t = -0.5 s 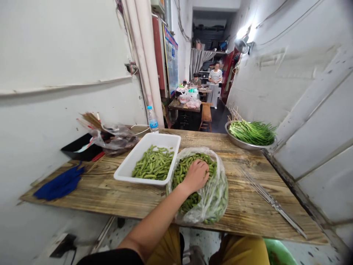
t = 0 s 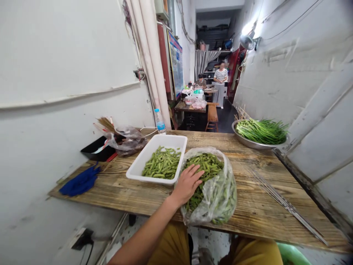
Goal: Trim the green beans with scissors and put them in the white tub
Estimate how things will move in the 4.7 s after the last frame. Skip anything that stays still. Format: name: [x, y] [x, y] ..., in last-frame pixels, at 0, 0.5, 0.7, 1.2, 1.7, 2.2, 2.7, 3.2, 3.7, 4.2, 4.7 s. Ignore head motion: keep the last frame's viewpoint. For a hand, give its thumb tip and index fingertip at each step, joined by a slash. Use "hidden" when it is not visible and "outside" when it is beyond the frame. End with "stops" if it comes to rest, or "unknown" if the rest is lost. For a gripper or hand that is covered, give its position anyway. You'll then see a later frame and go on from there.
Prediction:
green-handled scissors: hidden [290, 237] [234, 208] [213, 201] [217, 196] [211, 199] [220, 198] [223, 201] [219, 203] [215, 200] [220, 197]
green bean pod: hidden [198, 168] [198, 174] [198, 182] [190, 173] [193, 179] hidden hidden hidden hidden hidden
green bean pod: hidden hidden hidden hidden hidden hidden hidden hidden [196, 172] [199, 179] [198, 179]
left hand: [200, 181]/[205, 172] [202, 168]/[202, 163] [203, 175]/[202, 170] [203, 181]/[200, 179] [196, 175]/[196, 173] [195, 178]/[193, 188] [172, 163]/[171, 156] [199, 173]/[200, 173] [200, 174]/[202, 172] [204, 180]/[205, 182] [199, 175]/[198, 176]

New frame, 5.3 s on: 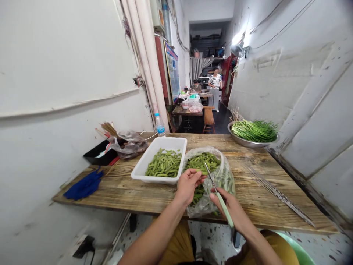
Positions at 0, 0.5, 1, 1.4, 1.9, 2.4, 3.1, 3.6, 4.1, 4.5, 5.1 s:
green-handled scissors: [217, 193] [224, 193] [223, 197] [218, 195] [215, 195] [212, 197] [214, 195] [213, 195] [213, 194] [213, 195] [219, 193]
green bean pod: hidden hidden [199, 174] [200, 175] [198, 176] [198, 178] [198, 176] [191, 173] [197, 176] [197, 179] hidden
left hand: [202, 173]/[199, 173] [186, 165]/[186, 158] [203, 176]/[204, 173] [203, 173]/[203, 173] [200, 172]/[200, 172] [200, 173]/[198, 175] [200, 174]/[200, 173] [192, 168]/[194, 169] [198, 173]/[196, 173] [202, 178]/[202, 178] [181, 164]/[184, 158]
right hand: [210, 196]/[209, 196] [217, 191]/[216, 192] [217, 197]/[215, 199] [212, 198]/[212, 193] [209, 199]/[209, 192] [207, 198]/[208, 197] [209, 198]/[211, 188] [208, 200]/[210, 191] [210, 200]/[212, 190] [209, 199]/[209, 191] [213, 197]/[213, 194]

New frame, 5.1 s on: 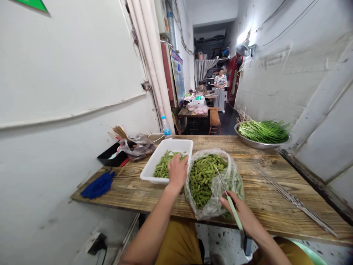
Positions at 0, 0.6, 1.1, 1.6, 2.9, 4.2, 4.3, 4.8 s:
green-handled scissors: [227, 196] [231, 201] [237, 203] [238, 206] [221, 197] [235, 197] [235, 196] [231, 195]
left hand: [187, 166]/[190, 159] [207, 166]/[209, 166] [210, 168]/[217, 169] [213, 168]/[219, 167] [204, 173]/[201, 177] [201, 164]/[200, 161] [214, 166]/[210, 168] [216, 174]/[217, 178]
right hand: [221, 200]/[220, 196] [224, 203]/[224, 201] [230, 207]/[229, 203] [232, 210]/[231, 204] [215, 199]/[214, 193] [228, 198]/[226, 195] [228, 200]/[227, 195] [226, 198]/[225, 195]

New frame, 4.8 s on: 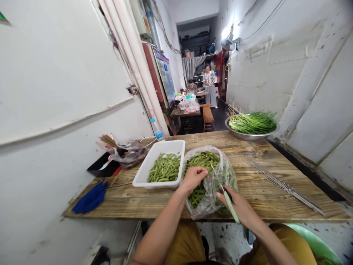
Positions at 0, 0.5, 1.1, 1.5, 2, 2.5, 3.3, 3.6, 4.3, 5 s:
green-handled scissors: [223, 191] [213, 193] [211, 193] [219, 192] [225, 196] [224, 195] [216, 192] [219, 190] [216, 194] [226, 192]
green bean pod: [205, 173] [199, 179] [198, 179] [174, 166] hidden hidden hidden hidden hidden hidden
green bean pod: hidden hidden hidden hidden hidden [200, 163] [199, 173] [197, 171] [198, 182] hidden
left hand: [208, 172]/[209, 175] [204, 178]/[203, 180] [201, 175]/[199, 175] [178, 167]/[178, 162] [199, 169]/[202, 162] [203, 165]/[205, 164] [206, 176]/[203, 175] [201, 171]/[201, 170] [204, 181]/[201, 191] unknown
right hand: [218, 194]/[218, 191] [208, 196]/[211, 198] [205, 196]/[205, 195] [212, 194]/[212, 196] [218, 197]/[218, 199] [219, 196]/[217, 195] [212, 195]/[213, 193] [213, 194]/[214, 187] [211, 199]/[213, 188] [219, 194]/[220, 191]

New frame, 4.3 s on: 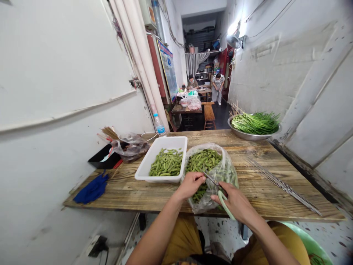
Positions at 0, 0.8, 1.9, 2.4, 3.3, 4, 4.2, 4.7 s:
green-handled scissors: [218, 190] [229, 189] [219, 188] [220, 188] [218, 190] [228, 193] [225, 188] [218, 189]
green bean pod: hidden hidden [204, 172] [198, 170] [183, 164] hidden hidden hidden
green bean pod: hidden hidden hidden hidden hidden hidden [203, 164] [202, 172]
right hand: [214, 194]/[215, 185] [222, 191]/[222, 187] [214, 190]/[215, 185] [214, 190]/[213, 187] [211, 190]/[213, 197] [221, 192]/[219, 193] [219, 190]/[220, 185] [212, 191]/[215, 182]

